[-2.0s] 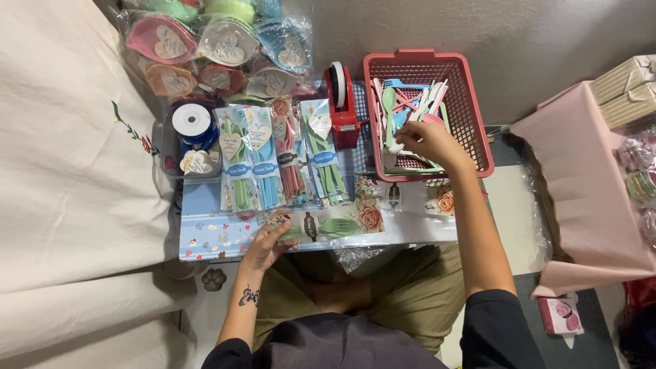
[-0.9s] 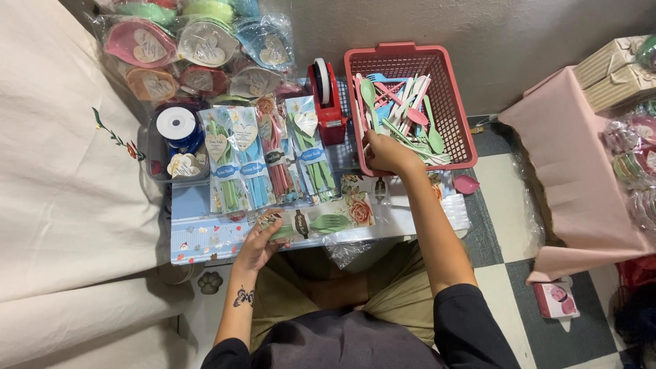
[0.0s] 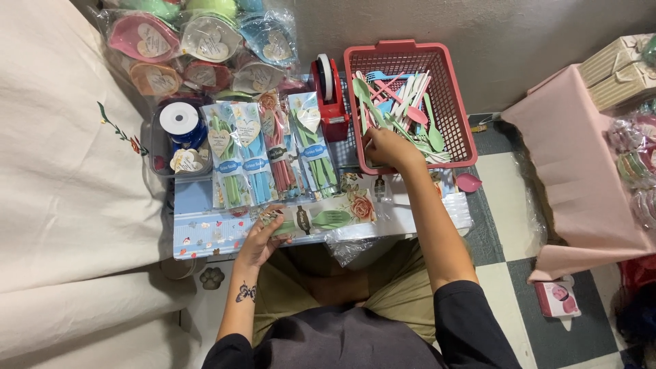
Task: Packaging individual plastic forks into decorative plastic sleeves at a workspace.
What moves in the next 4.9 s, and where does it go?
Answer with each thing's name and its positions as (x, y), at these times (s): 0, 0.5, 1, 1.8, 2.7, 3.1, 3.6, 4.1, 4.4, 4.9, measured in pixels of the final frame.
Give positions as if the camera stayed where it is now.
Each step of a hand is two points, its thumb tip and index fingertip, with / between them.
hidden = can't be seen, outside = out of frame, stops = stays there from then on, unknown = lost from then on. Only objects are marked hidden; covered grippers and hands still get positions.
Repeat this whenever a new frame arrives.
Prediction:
pair of green chopsticks: hidden hidden hidden hidden hidden hidden (402, 117) (392, 138) (393, 139) (434, 158)
right hand: (367, 154)/(366, 146) (369, 154)/(371, 141) (375, 149)/(364, 145) (375, 142)/(373, 133) (382, 144)/(373, 138) (380, 153)/(370, 150) (393, 124)/(390, 118) (396, 139)/(397, 127) (405, 126)/(406, 115) (490, 162)/(491, 152)

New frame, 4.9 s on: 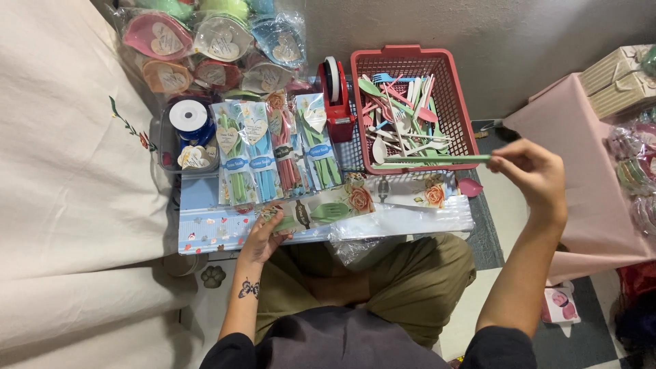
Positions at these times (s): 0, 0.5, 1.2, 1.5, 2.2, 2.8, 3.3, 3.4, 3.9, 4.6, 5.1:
floral plastic sleeve with green cutlery: (315, 210) (317, 212) (328, 221) (328, 223) (327, 222) (327, 222) (327, 220) (329, 221) (329, 225) stops
pair of green chopsticks: (439, 159) (449, 208) (383, 216) (369, 215) (350, 215) (343, 216) (337, 217) (340, 221) (338, 223) stops
left hand: (281, 215)/(276, 201) (281, 213)/(281, 206) (292, 218)/(294, 209) (294, 220)/(297, 213) (292, 220)/(295, 215) (296, 218)/(296, 215) (292, 215)/(294, 211) (294, 217)/(295, 214) (295, 220)/(297, 217) stops
right hand: (494, 163)/(495, 154) (498, 221)/(499, 220) (429, 219)/(432, 216) (417, 214)/(417, 208) (402, 214)/(397, 205) (397, 213)/(393, 207) (389, 217)/(387, 210) (386, 220)/(388, 215) (371, 221)/(381, 207) (392, 229)/(392, 223) (388, 230)/(390, 214)

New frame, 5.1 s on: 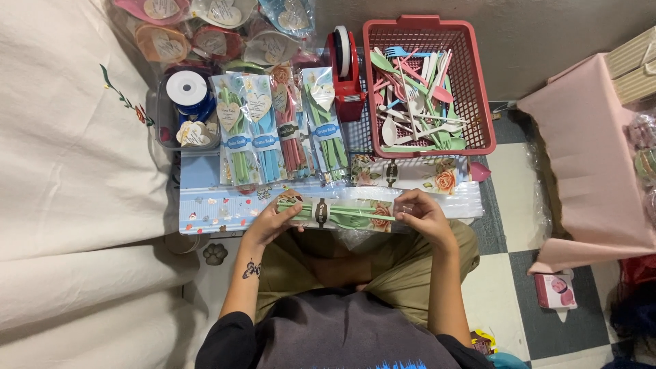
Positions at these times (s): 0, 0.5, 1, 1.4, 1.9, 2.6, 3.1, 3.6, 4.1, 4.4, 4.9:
floral plastic sleeve with green cutlery: (334, 212) (333, 213) (326, 270) (262, 276) (248, 277) (251, 284) (269, 227) (309, 215) (311, 216) stops
pair of green chopsticks: (340, 211) (334, 211) (329, 268) (258, 275) (244, 277) (247, 284) (266, 228) hidden hidden hidden hidden
heart-shaped paper tag: hidden hidden hidden hidden hidden (184, 125) (291, 181) (383, 230) (351, 140) (358, 145) (348, 179)
left hand: (300, 206)/(301, 202) (297, 206)/(300, 202) (319, 286)/(331, 269) (271, 281)/(282, 260) (253, 283)/(263, 264) (257, 289)/(268, 267) (274, 225)/(283, 207) (314, 198)/(318, 187) (323, 219)/(324, 195) (325, 220)/(324, 193) (326, 219)/(323, 189)
right hand: (396, 215)/(398, 199) (379, 215)/(379, 200) (367, 238)/(360, 238) (253, 152)/(253, 151) (176, 130)/(170, 136) (192, 104)/(185, 113) (350, 268)/(354, 263) (386, 239)/(385, 213) (363, 142)/(358, 135) (367, 148)/(366, 140) (356, 173)/(353, 169)

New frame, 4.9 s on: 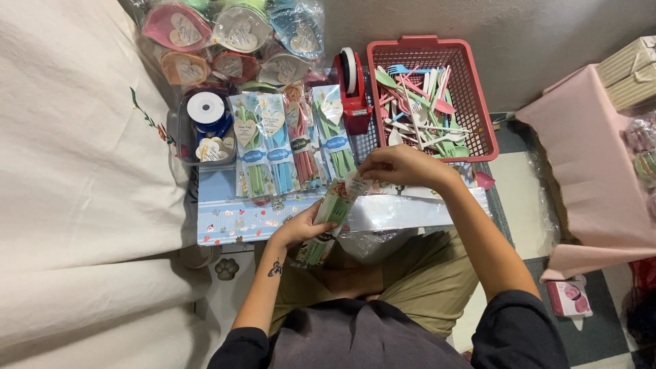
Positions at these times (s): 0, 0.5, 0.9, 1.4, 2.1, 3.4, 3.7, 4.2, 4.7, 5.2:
floral plastic sleeve with green cutlery: (326, 222) (326, 223) (324, 224) (323, 224) (324, 238) (337, 230) (332, 234) stops
heart-shaped paper tag: (357, 184) (363, 169) (352, 189) (335, 198) hidden hidden hidden hidden hidden hidden
left hand: (336, 226)/(332, 199) (339, 227)/(332, 199) (338, 226)/(330, 198) (342, 221)/(332, 193) (344, 236)/(341, 205) (327, 296)/(330, 290) (330, 280)/(321, 287) (324, 275)/(324, 266) (325, 277)/(336, 276) (323, 277)/(334, 277)
right hand: (365, 179)/(362, 176) (373, 165)/(372, 159) (364, 182)/(360, 179) (342, 189)/(347, 185) (337, 230)/(341, 226) (363, 287)/(371, 277) (356, 278)/(360, 275) (356, 264)/(369, 263) (370, 188)/(371, 181) (355, 121)/(352, 90)

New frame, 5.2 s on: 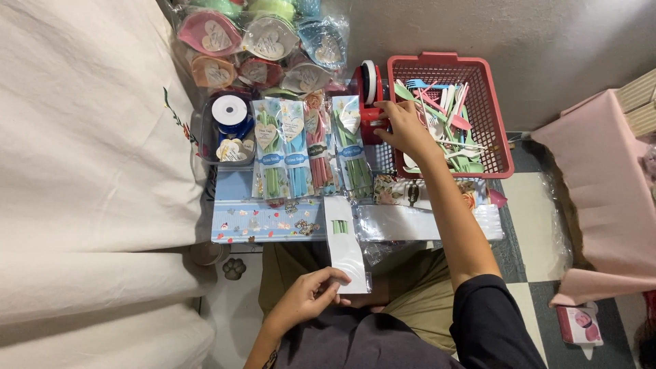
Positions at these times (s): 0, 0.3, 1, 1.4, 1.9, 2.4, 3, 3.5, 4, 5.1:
right hand: (377, 134)/(376, 104) (377, 131)/(371, 106) (378, 131)/(370, 108) (377, 131)/(368, 118) (379, 130)/(367, 108) (379, 110)/(385, 98) (379, 118)/(386, 119) (378, 138)/(383, 136) (379, 136)/(377, 136) (389, 144)/(373, 137)

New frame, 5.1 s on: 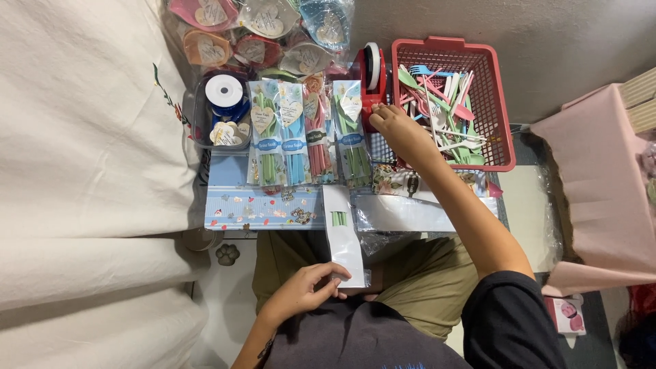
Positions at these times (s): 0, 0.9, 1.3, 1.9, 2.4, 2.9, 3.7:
left hand: (339, 280)/(349, 282) (344, 280)/(354, 282) (334, 273)/(347, 268) (322, 259)/(336, 241) (320, 260)/(334, 241) (325, 262)/(337, 240) (249, 337)/(273, 285)
right hand: (390, 132)/(374, 124) (396, 183)/(392, 176) (393, 196)/(391, 180) (374, 253)/(353, 231) (367, 249)/(342, 254) (373, 240)/(344, 244) (346, 223)/(335, 200)

